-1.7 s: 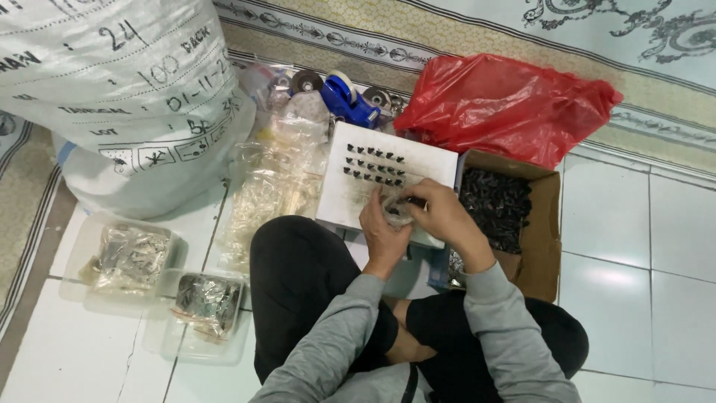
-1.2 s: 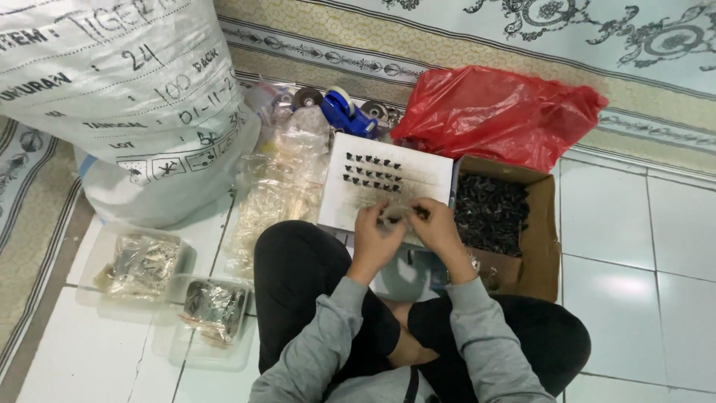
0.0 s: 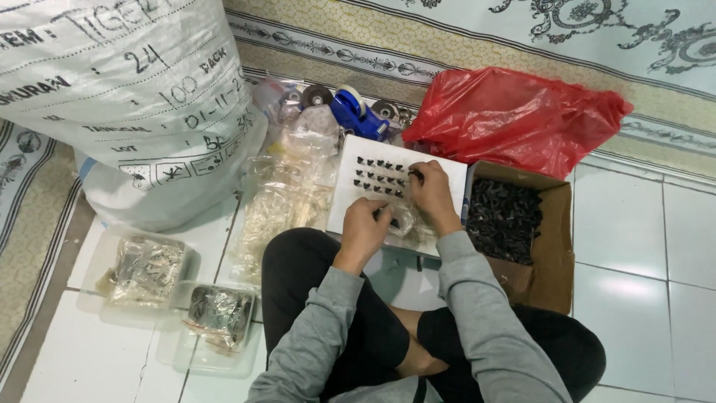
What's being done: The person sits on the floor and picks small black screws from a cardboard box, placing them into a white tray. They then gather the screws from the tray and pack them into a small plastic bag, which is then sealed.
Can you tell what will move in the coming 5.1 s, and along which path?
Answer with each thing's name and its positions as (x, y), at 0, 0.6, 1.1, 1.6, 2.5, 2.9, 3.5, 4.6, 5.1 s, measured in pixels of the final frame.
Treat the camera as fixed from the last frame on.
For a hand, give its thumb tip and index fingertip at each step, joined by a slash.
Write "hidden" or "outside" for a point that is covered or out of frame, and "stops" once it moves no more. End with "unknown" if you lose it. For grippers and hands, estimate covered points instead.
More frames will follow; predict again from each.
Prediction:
small clear plastic bag: (397, 217) (393, 218) (388, 213) (387, 212) (386, 217) (382, 215) (379, 212) (376, 218) (373, 212)
bunch of small black screws: (414, 176) (407, 215) hidden hidden hidden hidden hidden hidden hidden
bunch of small black screws: (398, 181) (398, 181) (398, 181) (401, 180) (389, 207) hidden hidden hidden hidden
left hand: (388, 209)/(385, 205) (387, 205)/(387, 203) (372, 204)/(371, 201) (374, 202)/(373, 200) (374, 199)/(373, 199) (365, 205)/(365, 205) (367, 203)/(367, 204) (357, 206)/(359, 206) (358, 201)/(359, 202)
right hand: (411, 175)/(409, 167) (398, 216)/(393, 202) (399, 198)/(402, 184) (399, 184)/(400, 176) (388, 212)/(379, 198) (412, 202)/(415, 184) (392, 174)/(394, 162) (399, 200)/(399, 181) (382, 179)/(384, 162)

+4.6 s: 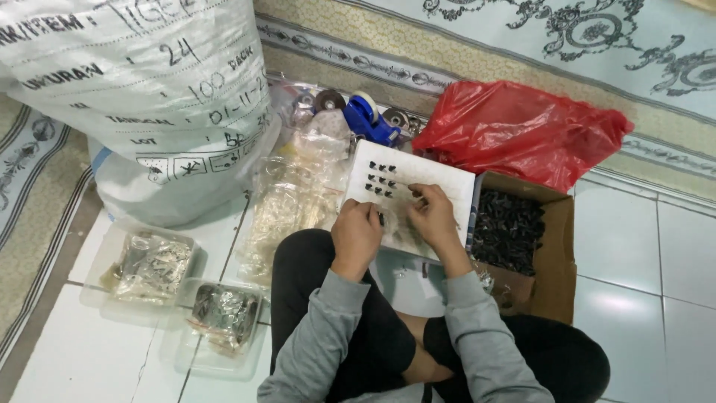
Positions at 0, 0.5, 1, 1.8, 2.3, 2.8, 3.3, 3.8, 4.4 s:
small clear plastic bag: (388, 222) (386, 216) (384, 213) (380, 218) (378, 205) stops
bunch of small black screws: (392, 184) (396, 177) (406, 185) hidden hidden hidden hidden hidden hidden
bunch of small black screws: (381, 180) (381, 180) (381, 180) (383, 176) (389, 171) (388, 203) (384, 202) hidden hidden
bunch of small black screws: (371, 177) (371, 177) (371, 177) (371, 177) (371, 177) (371, 177) (371, 177) (383, 176) (387, 161)
left hand: (371, 208)/(372, 209) (372, 204)/(372, 206) (369, 197)/(370, 198) (362, 208)/(362, 213) (362, 196)/(363, 200) (370, 200)/(368, 199) (366, 204)/(366, 204) stops
right hand: (410, 205)/(411, 186) (393, 184)/(396, 167) (403, 189)/(402, 178) (373, 192)/(387, 168) (383, 171)/(381, 163) (378, 207)/(377, 198) (380, 202)/(376, 195) (377, 182)/(380, 172) (384, 166)/(379, 154)

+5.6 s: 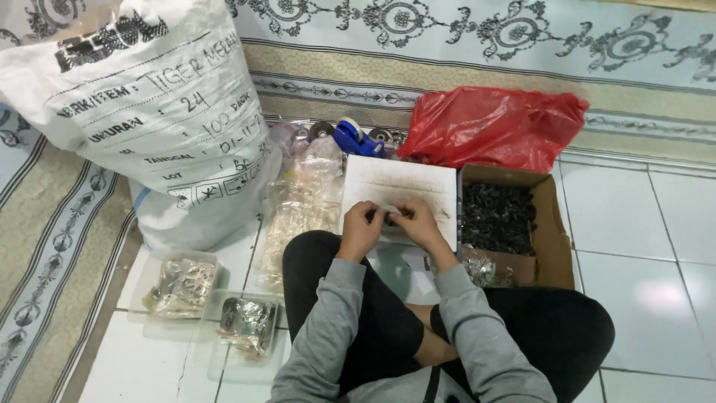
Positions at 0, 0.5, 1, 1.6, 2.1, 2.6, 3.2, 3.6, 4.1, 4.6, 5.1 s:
small clear plastic bag: (388, 217) (414, 247) (428, 244) (446, 261) (436, 234) (427, 222) (426, 215) (420, 206) (402, 188) (403, 206) (405, 207)
left hand: (382, 211)/(382, 211) (403, 242)/(406, 231) (419, 249)/(419, 239) (443, 240)/(439, 231) (429, 234)/(429, 222) (415, 212)/(412, 207) (427, 204)/(421, 201) (413, 182)/(417, 177) (403, 216)/(402, 216) (396, 183)/(386, 176) (404, 183)/(402, 177)
right hand: (390, 214)/(395, 207) (420, 240)/(414, 235) (440, 237)/(442, 229) (460, 252)/(455, 251) (444, 233)/(439, 219) (436, 221)/(435, 209) (435, 208)/(436, 203) (434, 191)/(428, 180) (422, 215)/(413, 201) (420, 240)/(411, 219) (425, 237)/(410, 220)

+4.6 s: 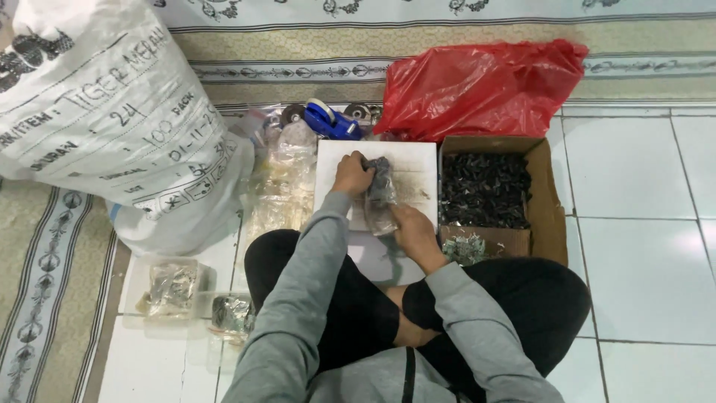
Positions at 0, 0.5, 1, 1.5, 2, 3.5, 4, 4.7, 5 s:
small clear plastic bag: (380, 193) (382, 194) (385, 186) (389, 188) (381, 182) (379, 183) (380, 178) (377, 173) (373, 171)
left hand: (371, 168)/(362, 160) (380, 167)/(378, 160) (377, 162)/(375, 148) (390, 171)/(388, 142) (371, 222)/(376, 211) (372, 214)/(371, 211) (372, 197)/(371, 195) (392, 210)/(388, 190) (403, 213)/(390, 185)
right hand: (400, 229)/(390, 206) (405, 225)/(389, 208) (404, 224)/(389, 209) (400, 222)/(390, 209) (397, 221)/(386, 211) (386, 230)/(385, 216) (397, 192)/(397, 198) (398, 183)/(401, 184) (366, 133)/(371, 130)

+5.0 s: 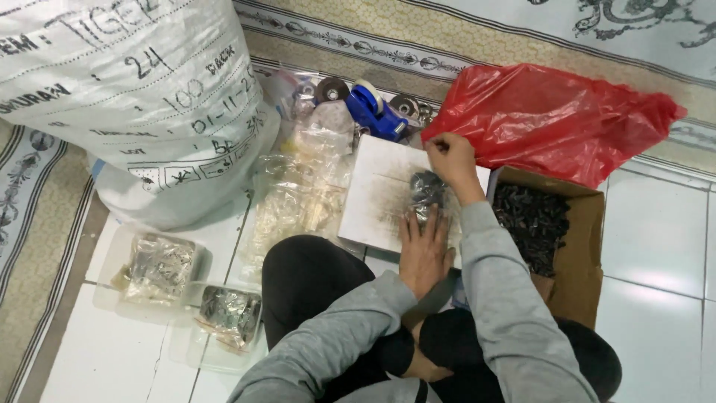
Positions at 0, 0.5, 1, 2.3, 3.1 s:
strip of clear tape: hidden hidden (402, 123) (443, 201) (422, 191)
left hand: (453, 250)/(445, 217) (452, 252)/(447, 213) (451, 248)/(445, 213) (452, 255)/(445, 220) (450, 252)/(436, 236)
right hand: (426, 145)/(430, 141) (391, 118)/(390, 124) (397, 123)/(400, 126) (444, 206)/(445, 206) (435, 191)/(440, 197)

